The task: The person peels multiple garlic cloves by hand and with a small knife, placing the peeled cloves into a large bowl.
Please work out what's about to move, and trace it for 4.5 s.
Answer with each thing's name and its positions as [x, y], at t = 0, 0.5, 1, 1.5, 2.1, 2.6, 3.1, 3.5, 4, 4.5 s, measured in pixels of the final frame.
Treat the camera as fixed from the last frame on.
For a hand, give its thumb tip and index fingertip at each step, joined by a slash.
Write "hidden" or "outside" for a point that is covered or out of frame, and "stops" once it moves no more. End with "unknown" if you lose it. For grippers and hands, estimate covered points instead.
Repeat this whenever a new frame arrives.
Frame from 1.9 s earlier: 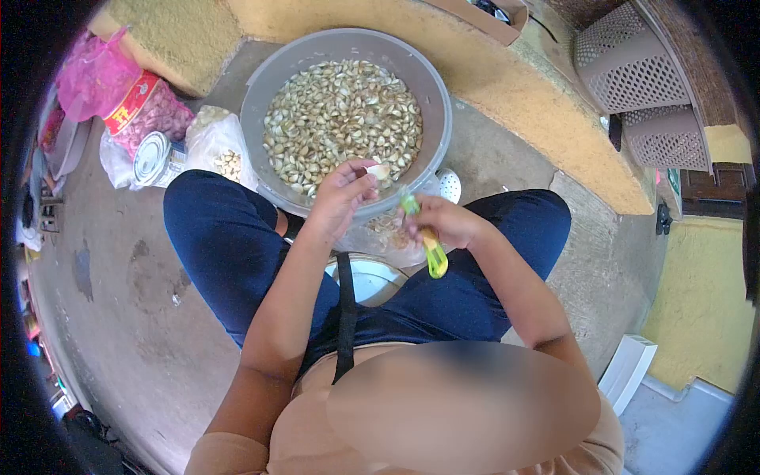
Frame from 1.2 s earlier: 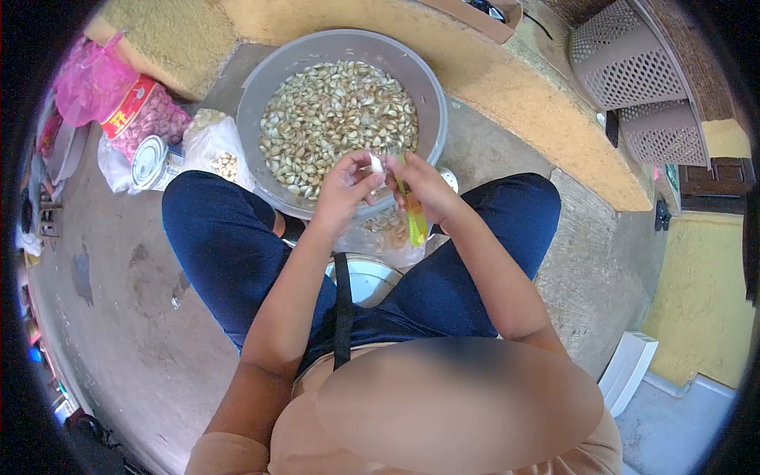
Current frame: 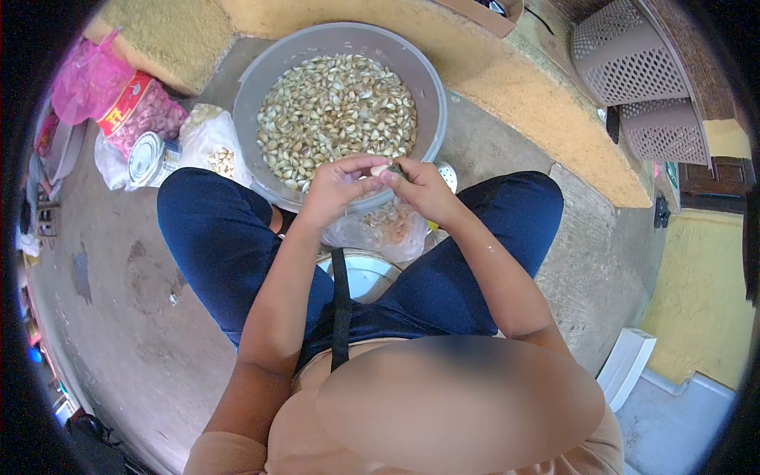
small knife with yellow-green handle: [413, 195] [410, 175] [410, 175] [413, 173] [417, 172] [407, 177] [405, 184] [404, 182] [406, 180] [418, 168]
white garlic clove: [379, 171] [376, 161] [378, 168] [384, 172] [378, 161] [384, 171] [387, 185] [388, 180] [387, 177] [384, 163]
left hand: [380, 182]/[383, 163] [376, 175]/[376, 150] [378, 184]/[381, 159] [381, 184]/[385, 161] [376, 165]/[376, 152] [373, 166]/[384, 173] [378, 174]/[382, 188] [378, 172]/[380, 190] [378, 170]/[384, 184] [373, 164]/[384, 156]
right hand: [382, 177]/[380, 175] [383, 177]/[402, 166] [388, 174]/[400, 176] [395, 174]/[401, 178] [393, 166]/[402, 166] [381, 185]/[399, 173] [381, 199]/[398, 183] [381, 193]/[400, 184] [383, 186]/[399, 185] [395, 171]/[401, 159]

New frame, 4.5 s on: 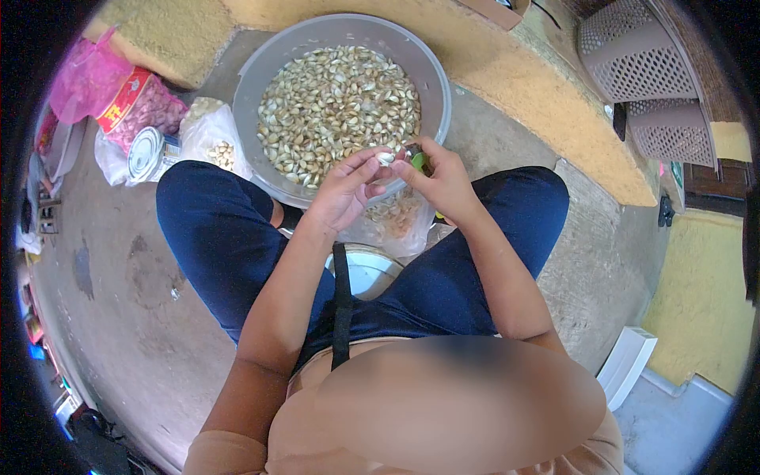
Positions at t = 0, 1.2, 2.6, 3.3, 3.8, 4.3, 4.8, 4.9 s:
small knife with yellow-green handle: [420, 164] [424, 199] [413, 171] [401, 182] [428, 184] [422, 202] stops
white garlic clove: [385, 158] [388, 172] [380, 167] [380, 179] [391, 181] [383, 165] stops
left hand: [374, 159]/[386, 151] [379, 172]/[387, 160] [369, 156]/[373, 154] [377, 167]/[381, 168] [386, 173]/[389, 172] [374, 160]/[374, 158] [377, 163]/[377, 157] [381, 164]/[380, 159]
right hand: [397, 167]/[403, 155] [400, 160]/[396, 169] [389, 177]/[396, 153] [391, 189]/[392, 169] [406, 158]/[411, 158] [383, 176]/[390, 168] [392, 175]/[395, 167] [390, 179]/[395, 171]

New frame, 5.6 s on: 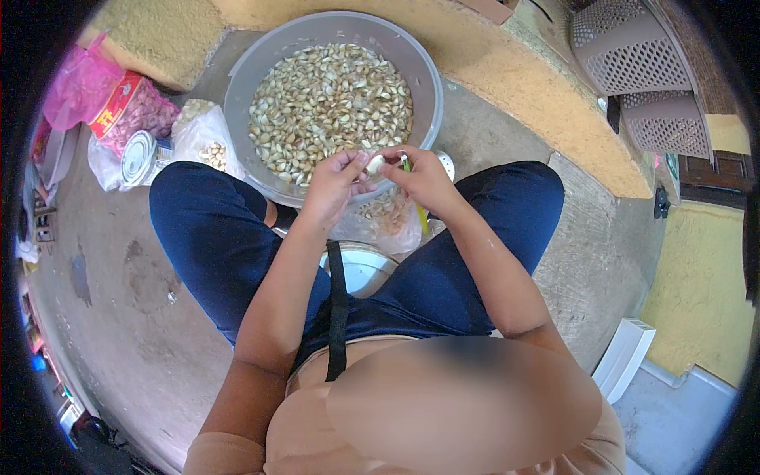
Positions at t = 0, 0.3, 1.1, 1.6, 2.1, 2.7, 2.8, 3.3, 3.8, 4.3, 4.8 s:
small knife with yellow-green handle: [416, 195] [419, 190] [416, 201] [416, 198] [419, 201] [416, 199] [415, 198] [421, 199] [424, 197] [433, 193] [426, 189]
white garlic clove: [375, 164] [378, 160] [377, 163] [384, 156] [380, 160] [387, 159] [386, 160] [384, 164] [389, 165] [402, 165] hidden
left hand: [364, 155]/[371, 161] [374, 163]/[374, 164] [372, 160]/[377, 164] [370, 158]/[371, 148] [369, 166]/[366, 163] [360, 159]/[359, 154] [358, 158]/[358, 149] [376, 169]/[379, 168] [373, 166]/[373, 164] [384, 207]/[378, 199] [380, 212]/[382, 206]
right hand: [381, 169]/[381, 160] [387, 165]/[387, 156] [380, 164]/[381, 165] [388, 160]/[382, 158] [382, 169]/[378, 159] [385, 162]/[383, 157] [385, 162]/[381, 158] [384, 173]/[383, 162] [387, 172]/[391, 158] [401, 169]/[411, 157] [391, 159]/[401, 148]

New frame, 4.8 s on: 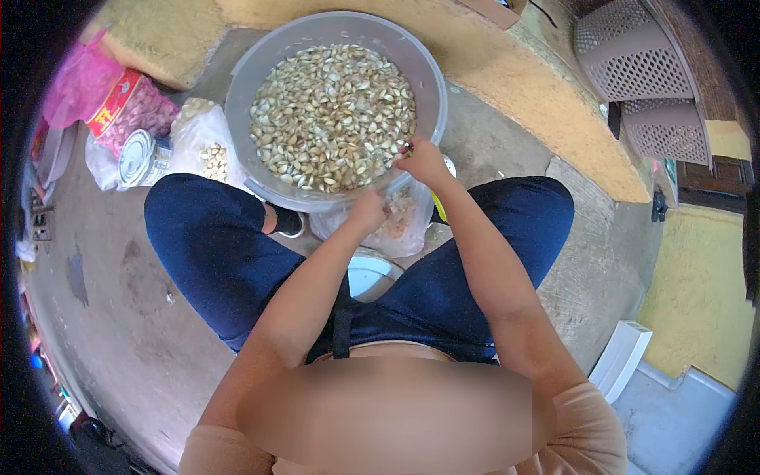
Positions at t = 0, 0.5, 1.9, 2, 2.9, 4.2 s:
small knife with yellow-green handle: [432, 195] [430, 195] [429, 144] [443, 138] [439, 85] [412, 99]
left hand: [384, 217]/[386, 211] [389, 220]/[388, 215] [393, 190]/[392, 189] [376, 182]/[373, 182] [312, 153]/[304, 159] [361, 105]/[376, 95]
right hand: [398, 164]/[407, 153] [397, 159]/[405, 151] [424, 155]/[427, 144] [439, 150]/[441, 140] [431, 91]/[429, 83] [402, 110]/[402, 99]

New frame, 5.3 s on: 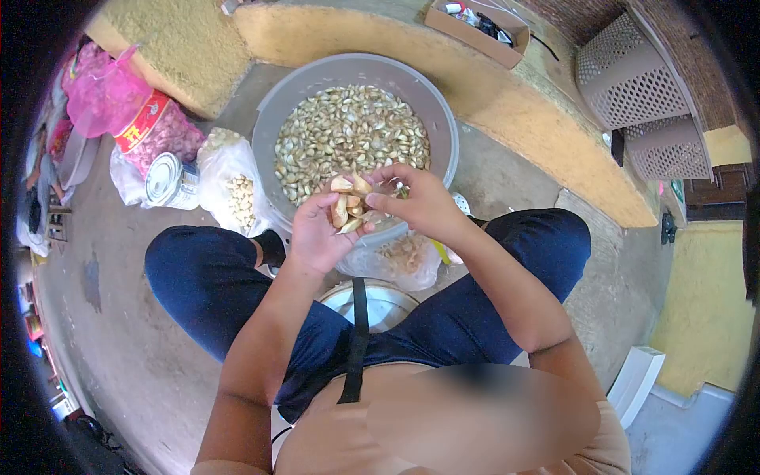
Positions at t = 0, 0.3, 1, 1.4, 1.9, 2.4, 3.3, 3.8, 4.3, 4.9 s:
small knife with yellow-green handle: [435, 240] [421, 225] [425, 235] [456, 231] [433, 217] [408, 202] [429, 187] [440, 219] [411, 208] [407, 209]
handful of garlic cloves: [349, 204] [349, 205] [349, 202] [335, 196] [346, 198] [368, 223] [371, 227] [364, 223] [362, 233] [365, 236]
tan garlic clove: hidden hidden hidden hidden hidden [379, 197] [387, 197] [379, 200] [387, 213] [386, 210]
left hand: [328, 196]/[349, 177] [331, 195]/[352, 179] [334, 194]/[351, 178] [318, 187]/[331, 170] [334, 187]/[348, 171] [369, 200]/[385, 201] [376, 202]/[387, 194] [376, 210]/[381, 194] [380, 221]/[389, 205] [380, 215]/[392, 204]
right hand: [372, 196]/[374, 180] [383, 192]/[381, 189] [385, 207]/[386, 207] [418, 216]/[418, 214] [423, 254]/[426, 243] [389, 209]/[382, 187] [418, 201]/[411, 185] [413, 215]/[419, 201] [396, 226]/[401, 208] [392, 223]/[400, 212]

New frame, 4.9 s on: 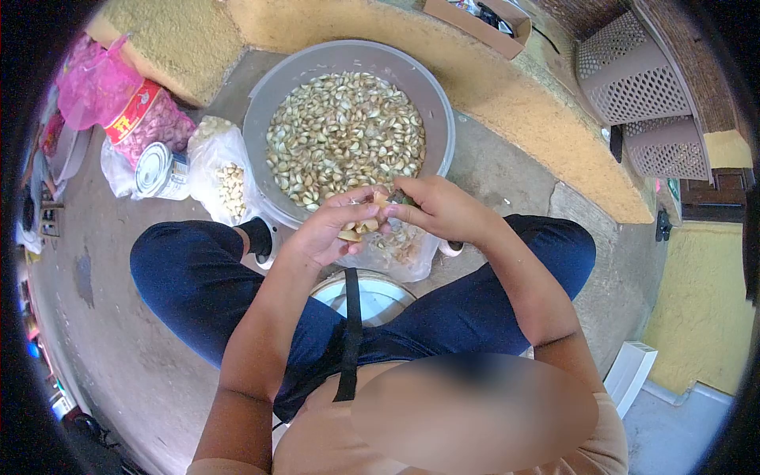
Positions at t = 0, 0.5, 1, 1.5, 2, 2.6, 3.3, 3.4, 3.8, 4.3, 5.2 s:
small knife with yellow-green handle: [404, 199] [388, 195] [424, 183] [415, 195] [412, 195] [436, 194] [437, 198] [434, 201] [433, 207] [428, 209] [421, 220]
tan garlic clove: [381, 199] [375, 184] [379, 188] [388, 189] [384, 192] [392, 175] [397, 169] [397, 169] [396, 176] [384, 179] [386, 186]
left hand: [374, 205]/[388, 194] [364, 193]/[374, 182] [368, 190]/[385, 185] [375, 187]/[378, 187] [377, 189]/[379, 191] [373, 184]/[378, 187] [371, 184]/[374, 188] [371, 186]/[377, 188] [365, 182]/[378, 182] [370, 185]/[371, 182] [377, 187]/[380, 191]
right hand: [388, 214]/[396, 202] [375, 206]/[399, 194] [403, 191]/[399, 167] [406, 204]/[402, 184] [396, 204]/[394, 184] [401, 183]/[400, 169] [405, 173]/[404, 167] [407, 170]/[402, 164] [408, 175]/[395, 169] [395, 177]/[390, 169] [384, 196]/[381, 188]

